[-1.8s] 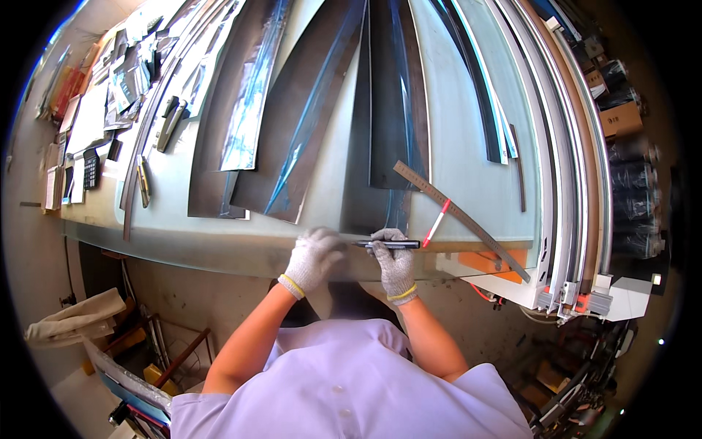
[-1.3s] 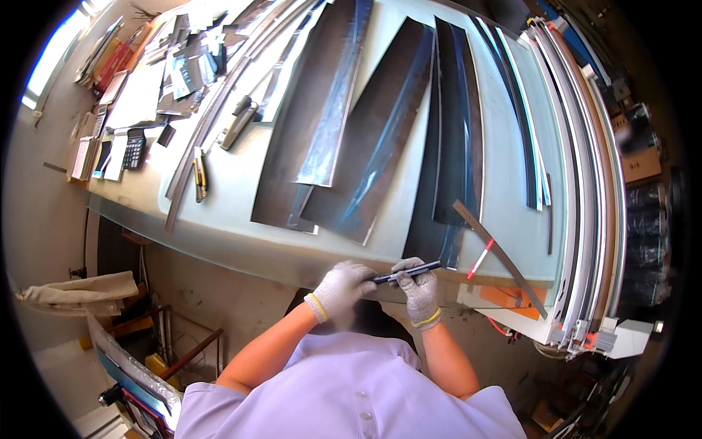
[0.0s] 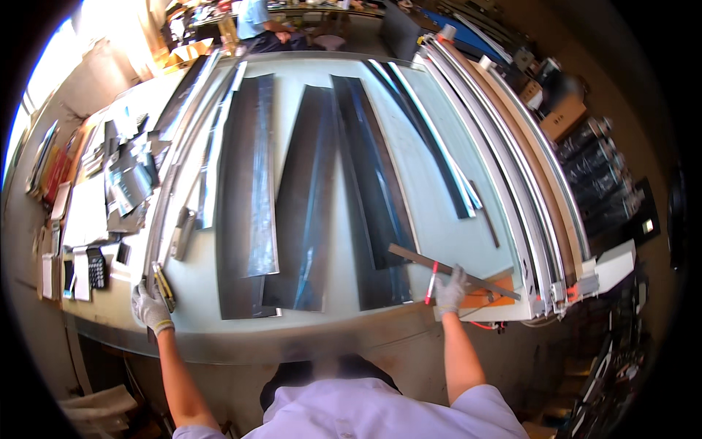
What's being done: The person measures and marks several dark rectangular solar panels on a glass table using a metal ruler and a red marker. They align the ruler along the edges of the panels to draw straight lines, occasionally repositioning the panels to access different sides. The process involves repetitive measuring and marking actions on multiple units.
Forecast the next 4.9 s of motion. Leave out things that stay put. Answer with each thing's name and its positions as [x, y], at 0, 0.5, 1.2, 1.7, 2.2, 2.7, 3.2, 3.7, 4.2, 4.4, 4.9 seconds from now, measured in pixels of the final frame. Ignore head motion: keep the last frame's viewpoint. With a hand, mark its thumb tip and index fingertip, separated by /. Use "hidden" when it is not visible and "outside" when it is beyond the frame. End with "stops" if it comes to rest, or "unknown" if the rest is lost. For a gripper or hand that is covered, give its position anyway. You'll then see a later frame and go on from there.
red and white pen: [431, 283] [455, 253] [459, 259] stops
metal ruler: [455, 272] [468, 263] [469, 256] stops
dark rectangular panel sheet: [304, 198] [304, 198] [304, 198] [304, 198] [302, 202] [309, 205] [306, 198] [293, 209] [305, 236] stops
dark rectangular panel sheet: [367, 209] [367, 209] [365, 209] [369, 214] [363, 216] [361, 221] [351, 220] [319, 199] [315, 201] [316, 203] [318, 207]
dark rectangular panel sheet: [373, 170] [373, 170] [362, 175] [362, 182] [360, 185] [358, 187] [348, 188] [315, 166] stops
left hand: [157, 286]/[145, 282] [313, 299]/[306, 287] [350, 280]/[339, 275] [354, 292]/[348, 288] [272, 285]/[255, 282] [313, 303]/[299, 295] [333, 270]/[333, 265] [301, 252]/[295, 246] [304, 284]/[300, 279] [316, 283]/[309, 272] [273, 282]/[273, 277]
right hand: [434, 279]/[455, 265] [445, 256]/[452, 247] [393, 256]/[405, 245] [400, 270]/[398, 264] [393, 276]/[390, 271] [387, 281]/[384, 279] [375, 285]/[372, 284] [351, 256]/[348, 252] [349, 248]/[347, 245] [350, 245]/[348, 243] [350, 253]/[348, 248]

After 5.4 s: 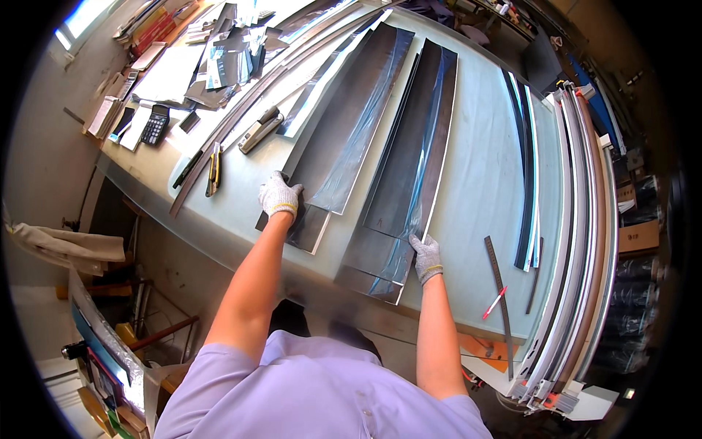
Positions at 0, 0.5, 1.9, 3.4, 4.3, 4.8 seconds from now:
dark rectangular panel sheet: [320, 140] [320, 140] [330, 129] [367, 134] [397, 155] [321, 223]
dark rectangular panel sheet: [349, 119] [358, 118] [416, 130] [427, 128] hidden hidden
dark rectangular panel sheet: [401, 176] [403, 176] [382, 233] hidden hidden hidden
left hand: [301, 187]/[285, 180] [331, 176]/[334, 171] [358, 180]/[357, 177] [320, 240]/[320, 222] [356, 185]/[349, 179] [197, 260]/[199, 251]
right hand: [410, 236]/[410, 229] [410, 234]/[411, 231] [411, 230]/[407, 229] [375, 219]/[376, 208] [379, 220]/[384, 219] [378, 196]/[371, 164]

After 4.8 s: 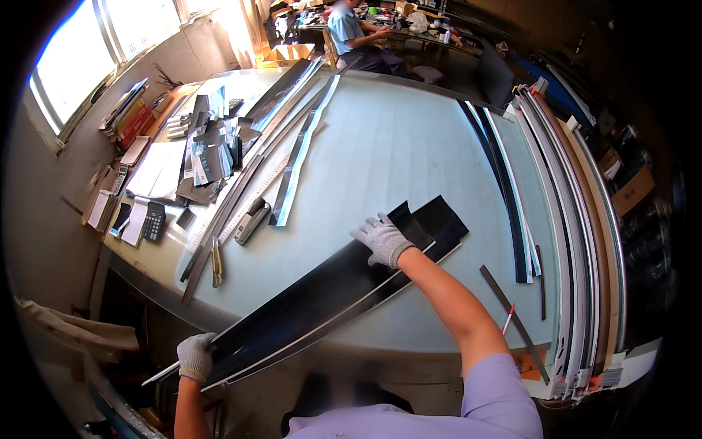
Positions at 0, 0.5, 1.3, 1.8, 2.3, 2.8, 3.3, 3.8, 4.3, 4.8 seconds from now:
dark rectangular panel sheet: [324, 296] [298, 258] [403, 227] [407, 227] [418, 231] [421, 214] [385, 203] [434, 221] [444, 209] [449, 207]
dark rectangular panel sheet: hidden hidden [381, 252] [384, 262] [389, 261] [401, 247] [372, 236] [418, 255] [429, 256] [434, 261]
dark rectangular panel sheet: hidden hidden hidden hidden [372, 230] [383, 217] [351, 231] [371, 215] [365, 227] [365, 227]
left hand: [215, 345]/[216, 337] [192, 191]/[196, 185] [340, 318]/[332, 299] [351, 335]/[348, 317] [367, 337]/[371, 317] [375, 275]/[375, 254] [334, 307]/[332, 286] [344, 302]/[321, 284] [295, 305]/[289, 301] [210, 278]/[193, 264]
right hand: [371, 260]/[358, 233] [390, 278]/[391, 269] [410, 275]/[416, 273] [412, 298]/[420, 294] [428, 308]/[431, 306] [436, 283]/[443, 280] [399, 276]/[406, 273] [449, 298]/[454, 295] [462, 284]/[467, 280] [409, 296]/[419, 285]

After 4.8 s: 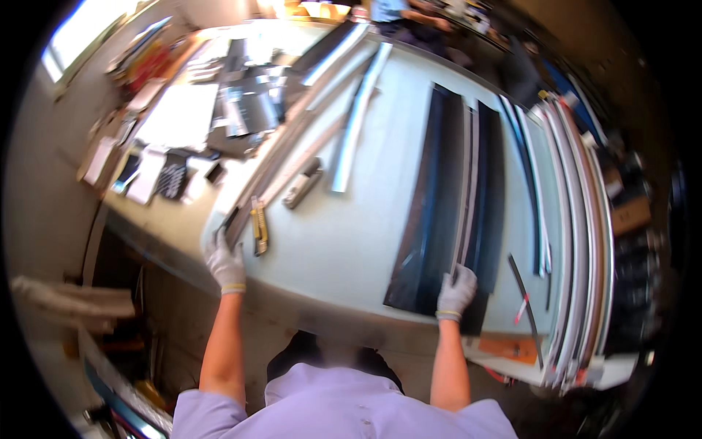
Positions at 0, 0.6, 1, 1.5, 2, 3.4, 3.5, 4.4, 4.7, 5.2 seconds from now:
red and white pen: [521, 308] [522, 307] [511, 317] [512, 375] [494, 351] [499, 314] [498, 314] [489, 313] [498, 316] [484, 294]
metal ruler: [529, 309] [529, 309] [529, 309] [509, 314] [543, 259] [476, 301] [476, 301] [446, 292] [457, 311] [409, 261]
dark rectangular panel sheet: [488, 198] [486, 212] [486, 212] [486, 212] [486, 212] [486, 212] [486, 212] [486, 212] [486, 212] [479, 218]
dark rectangular panel sheet: [459, 272] [457, 320] stops
left hand: [241, 246]/[222, 229] [384, 305]/[392, 293] [463, 301]/[470, 283] [465, 317]/[473, 296] [536, 266]/[529, 263] [433, 289]/[429, 286] [433, 289]/[430, 286] [433, 324]/[438, 310] [418, 311]/[429, 285] [363, 278]/[360, 278]
right hand: [449, 276]/[461, 267] [511, 315]/[520, 312] [516, 311]/[521, 298] [509, 369]/[522, 362] [491, 336]/[502, 326] [493, 305]/[499, 301] [493, 305]/[499, 301] [478, 311]/[492, 303] [488, 311]/[502, 301] [482, 289]/[492, 287]

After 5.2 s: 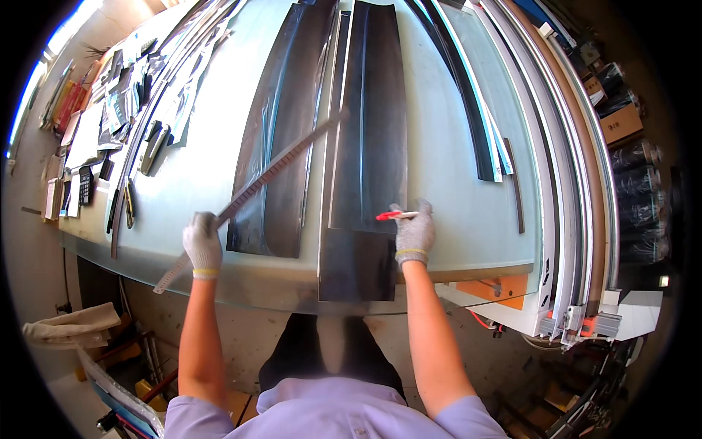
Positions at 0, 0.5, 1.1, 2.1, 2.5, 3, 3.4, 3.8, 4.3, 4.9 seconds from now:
red and white pen: [401, 215] [460, 277] [433, 270] [333, 213] [408, 242] [292, 221] [273, 220] [271, 204] [272, 189] [284, 197]
metal ruler: [252, 189] [230, 190] [230, 190] [230, 190] [230, 190] [203, 194] [184, 200] [151, 199] stops
dark rectangular panel sheet: [372, 115] [434, 148] [454, 138] stops
dark rectangular panel sheet: [358, 252] [359, 151] [380, 154] [308, 113] [391, 137] [395, 130] stops
dark rectangular panel sheet: [257, 130] [257, 130] [257, 130] [257, 130] [257, 130] [257, 130] [257, 130] [218, 108] [219, 109] [195, 116]
dark rectangular panel sheet: [287, 124] [287, 124] [287, 124] [287, 124] [287, 124] [287, 124] [287, 124] [287, 124] [253, 104] [263, 107]
left hand: [216, 222]/[213, 222] [314, 295]/[304, 289] [352, 286]/[355, 289] [282, 198]/[279, 170] [259, 204]/[249, 171] [186, 246]/[177, 239] [175, 253]/[166, 250] [219, 219]/[189, 195] [212, 208]/[206, 205] [173, 207]/[173, 204]
right hand: [399, 209]/[416, 203] [465, 258]/[462, 266] [422, 259]/[424, 265] [342, 200]/[345, 199] [412, 227]/[417, 229] [279, 195]/[282, 189] [269, 209]/[280, 205] [278, 196]/[277, 192] [271, 184]/[279, 181] [283, 189]/[288, 187]

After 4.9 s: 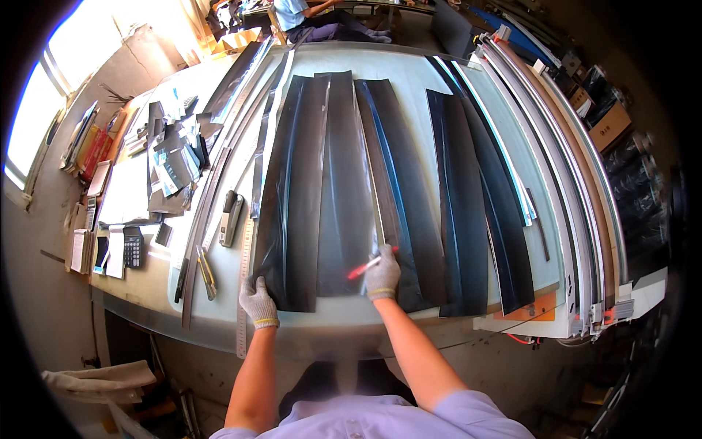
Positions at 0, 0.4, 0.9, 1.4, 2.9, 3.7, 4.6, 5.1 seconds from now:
red and white pen: [372, 263] [376, 262] [402, 275] [330, 247] [335, 259] [474, 253] [542, 273] [520, 316]
metal ruler: [244, 274] [244, 274] [249, 258] [249, 265] [289, 185] [271, 187] [490, 274] [497, 318]
dark rectangular panel sheet: [499, 200] [499, 200] [499, 200] [499, 200] [499, 200] [498, 206] [484, 210] [484, 210]
left hand: [260, 278]/[257, 274] [263, 260]/[258, 256] [249, 338]/[243, 318] [253, 361]/[232, 334] [279, 265]/[273, 262] [261, 277]/[257, 280] [392, 328]/[385, 321] [450, 334]/[447, 327]
right hand: [370, 257]/[375, 254] [376, 258]/[384, 256] [398, 270]/[414, 267] [331, 246]/[338, 231] [335, 258]/[348, 240] [472, 251]/[489, 240] [533, 265]/[551, 251] [512, 317]/[523, 301]

